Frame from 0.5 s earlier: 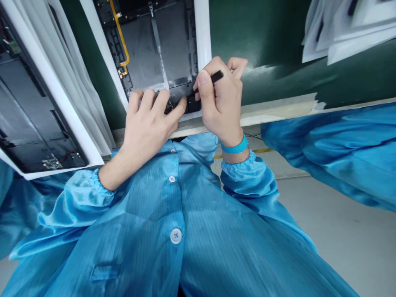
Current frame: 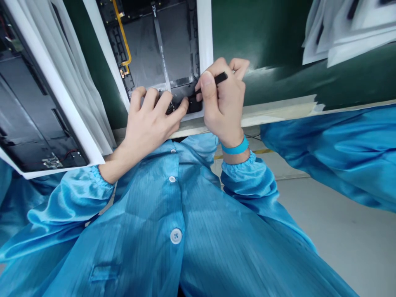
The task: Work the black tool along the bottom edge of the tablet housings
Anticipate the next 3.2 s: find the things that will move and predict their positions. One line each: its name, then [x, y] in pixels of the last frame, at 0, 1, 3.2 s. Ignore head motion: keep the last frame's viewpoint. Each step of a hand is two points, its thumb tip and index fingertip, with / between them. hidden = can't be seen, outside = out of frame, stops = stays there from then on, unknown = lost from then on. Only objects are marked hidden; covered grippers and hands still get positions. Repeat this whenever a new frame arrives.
black stick tool: [210, 83] [207, 86] [219, 97]
black tablet housing on white sheet: [156, 45] [156, 45] [149, 66]
left hand: [178, 119]/[188, 103] [178, 117]/[179, 101] outside
right hand: [209, 73]/[196, 96] [202, 78]/[193, 98] [220, 92]/[206, 97]

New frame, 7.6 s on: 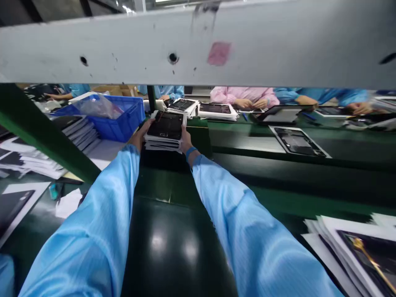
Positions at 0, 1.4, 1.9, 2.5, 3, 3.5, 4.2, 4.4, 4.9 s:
black tablet housing on white sheet: [370, 262] outside outside outside [216, 278] [223, 284] stops

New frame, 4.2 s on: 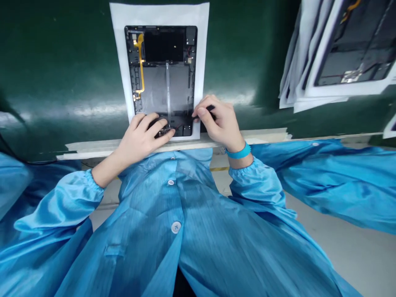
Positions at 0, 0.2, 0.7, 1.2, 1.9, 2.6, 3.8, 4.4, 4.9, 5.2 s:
black stick tool: [205, 111] [197, 114] [205, 119] [192, 125] [191, 128] [192, 128] [190, 129] [190, 128] [191, 126] [197, 123]
left hand: [162, 134]/[171, 132] [162, 134]/[172, 131] [165, 134]/[171, 129] [172, 125]/[165, 125] [175, 128]/[175, 126] [169, 129]/[167, 126] [173, 127]/[175, 128] [168, 129]/[170, 127] [167, 131]/[168, 127] [165, 137]/[168, 130]
right hand: [198, 109]/[193, 119] [188, 116]/[186, 121] [196, 120]/[190, 125] [187, 124]/[179, 128] [187, 125]/[178, 129] [189, 125]/[181, 131] [187, 127]/[181, 133] [188, 126]/[181, 131] [186, 125]/[180, 130] [192, 121]/[185, 126]

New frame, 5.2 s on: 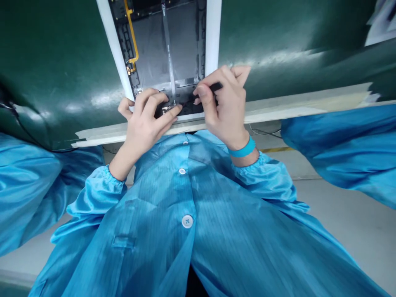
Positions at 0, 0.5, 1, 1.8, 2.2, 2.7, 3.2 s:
black stick tool: [209, 90] [206, 93] [204, 93] [204, 91] [205, 90] [208, 92] [202, 95]
left hand: [170, 117]/[174, 108] [170, 116]/[181, 110] [180, 100]/[172, 106] [178, 100]/[169, 102] [179, 100]/[168, 102] [181, 101]/[171, 104] [178, 109]/[178, 106]

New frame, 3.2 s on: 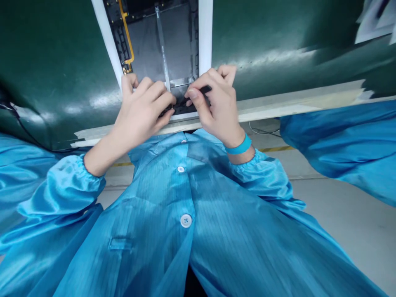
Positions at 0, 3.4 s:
black stick tool: [197, 94] [248, 58]
right hand: [191, 87]/[183, 101] [217, 59]/[205, 54]

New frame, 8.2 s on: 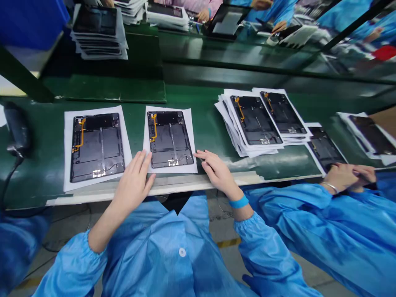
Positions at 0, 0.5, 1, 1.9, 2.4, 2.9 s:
black stick tool: hidden hidden hidden [197, 154] [205, 153] [201, 159]
black tablet housing on white sheet: [170, 139] [169, 140] [169, 152] [172, 145] stops
left hand: [154, 173]/[149, 154] [141, 165]/[141, 170] [151, 182]/[150, 184] [175, 177]/[172, 167] [178, 176]/[180, 170] [178, 175]/[182, 170]
right hand: [201, 163]/[191, 160] [192, 142]/[200, 148] [192, 146]/[199, 149] [192, 151]/[189, 159] [200, 149]/[195, 157] [196, 157]/[194, 163]

